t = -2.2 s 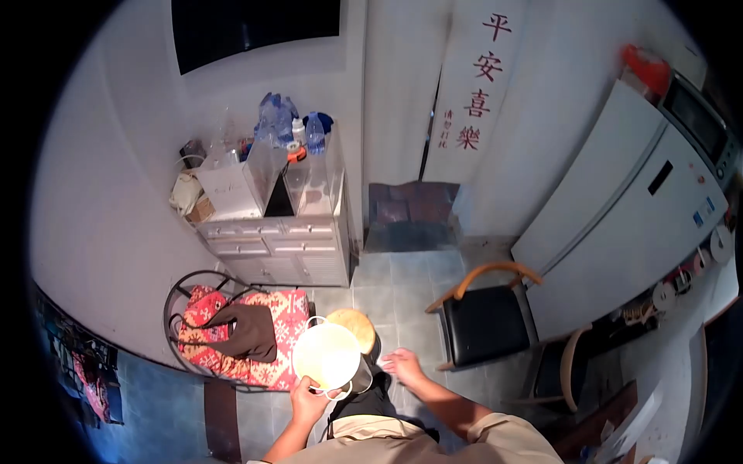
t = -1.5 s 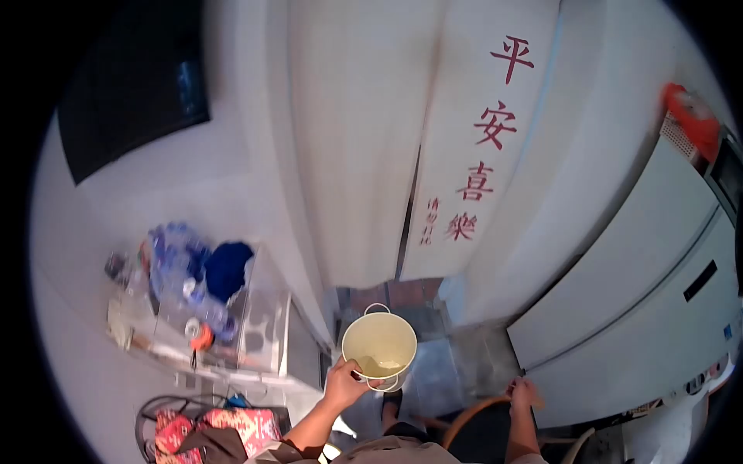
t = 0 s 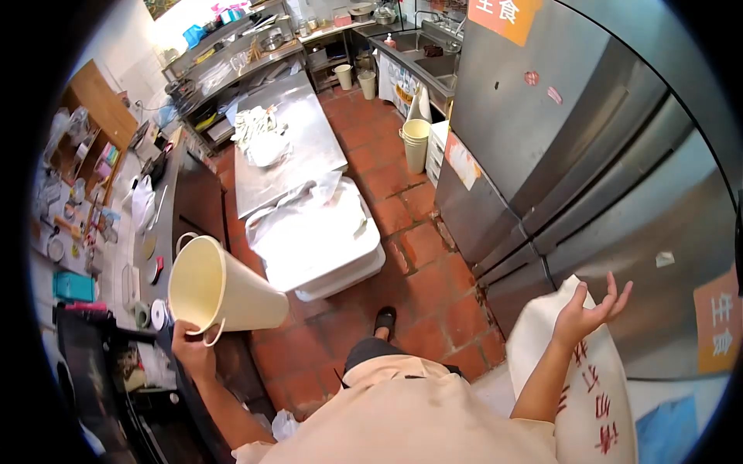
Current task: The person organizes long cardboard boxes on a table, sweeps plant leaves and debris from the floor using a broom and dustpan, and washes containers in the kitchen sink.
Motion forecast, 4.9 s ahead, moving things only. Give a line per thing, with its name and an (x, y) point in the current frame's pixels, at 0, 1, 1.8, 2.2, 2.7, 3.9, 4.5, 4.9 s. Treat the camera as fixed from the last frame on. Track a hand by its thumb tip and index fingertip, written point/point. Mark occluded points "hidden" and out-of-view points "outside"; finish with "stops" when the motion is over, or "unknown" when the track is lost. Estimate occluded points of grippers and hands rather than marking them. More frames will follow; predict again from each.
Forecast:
tall cream bucket with loop handles: (224, 291) (398, 99) (410, 73) (417, 72) (421, 70) (445, 84) (449, 84) (446, 90)
left hand: (214, 325)/(198, 330) (389, 58)/(379, 52) (383, 39)/(382, 39) (394, 31)/(395, 30) (404, 27)/(406, 28) (474, 39)/(474, 42) (446, 59)/(448, 61) (455, 56)/(454, 58)
right hand: (588, 285)/(611, 274) (399, 68)/(413, 58) (425, 39)/(430, 44) (436, 41)/(434, 49) (437, 43)/(431, 52) (442, 57)/(449, 58) (449, 59)/(449, 64) (438, 67)/(445, 73)

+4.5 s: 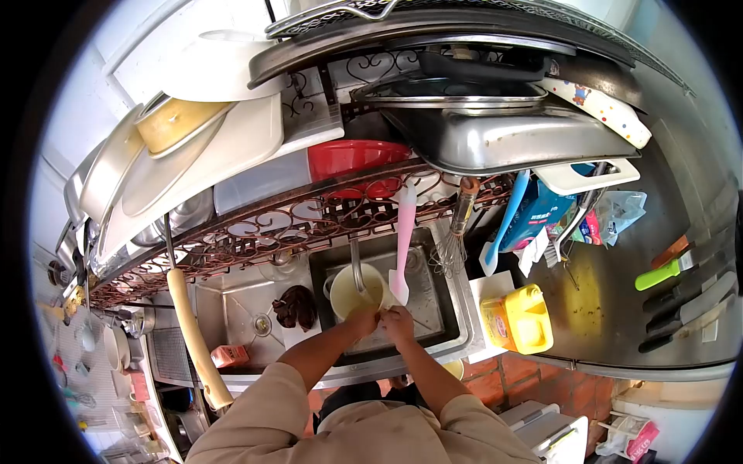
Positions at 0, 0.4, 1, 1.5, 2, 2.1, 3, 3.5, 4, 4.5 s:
tall cream bucket with loop handles: (360, 293) (369, 302) (373, 298) (380, 326) (376, 334) (374, 334) (451, 373) (441, 372) stops
left hand: (378, 317)/(377, 312) (373, 294)/(372, 294) (386, 312)/(381, 305) (337, 339)/(340, 329) (332, 346)/(341, 337) (328, 346)/(338, 339) (434, 420)/(439, 419) (429, 413)/(435, 404) (346, 265)/(346, 258) (352, 217)/(358, 217)
right hand: (383, 312)/(384, 311) (372, 328)/(383, 316) (371, 332)/(380, 320) (437, 324)/(458, 315) (395, 370)/(439, 325) (385, 381)/(431, 336) outside outside (462, 458)/(462, 458) outside

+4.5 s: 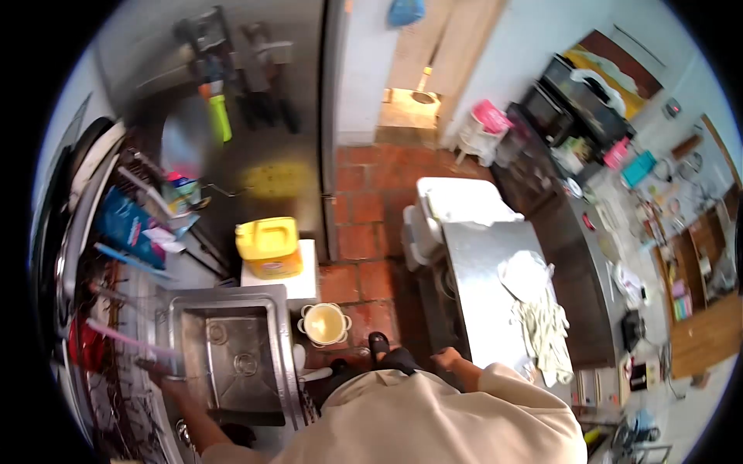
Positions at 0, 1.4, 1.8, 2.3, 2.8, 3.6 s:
cream curtain panel with red calligraphy: (413, 49) (413, 49) (413, 49) (413, 49) (413, 49) (376, 15)
left hand: (151, 368)/(153, 364) (373, 216)/(374, 216) (357, 160)/(357, 161) (395, 106)/(394, 108) (429, 42)/(430, 39) (389, 11)/(386, 6)
right hand: (433, 357)/(439, 359) (461, 233)/(460, 236) (450, 173)/(449, 178) (451, 143)/(450, 145) (444, 36)/(445, 34) (465, 17)/(468, 17)

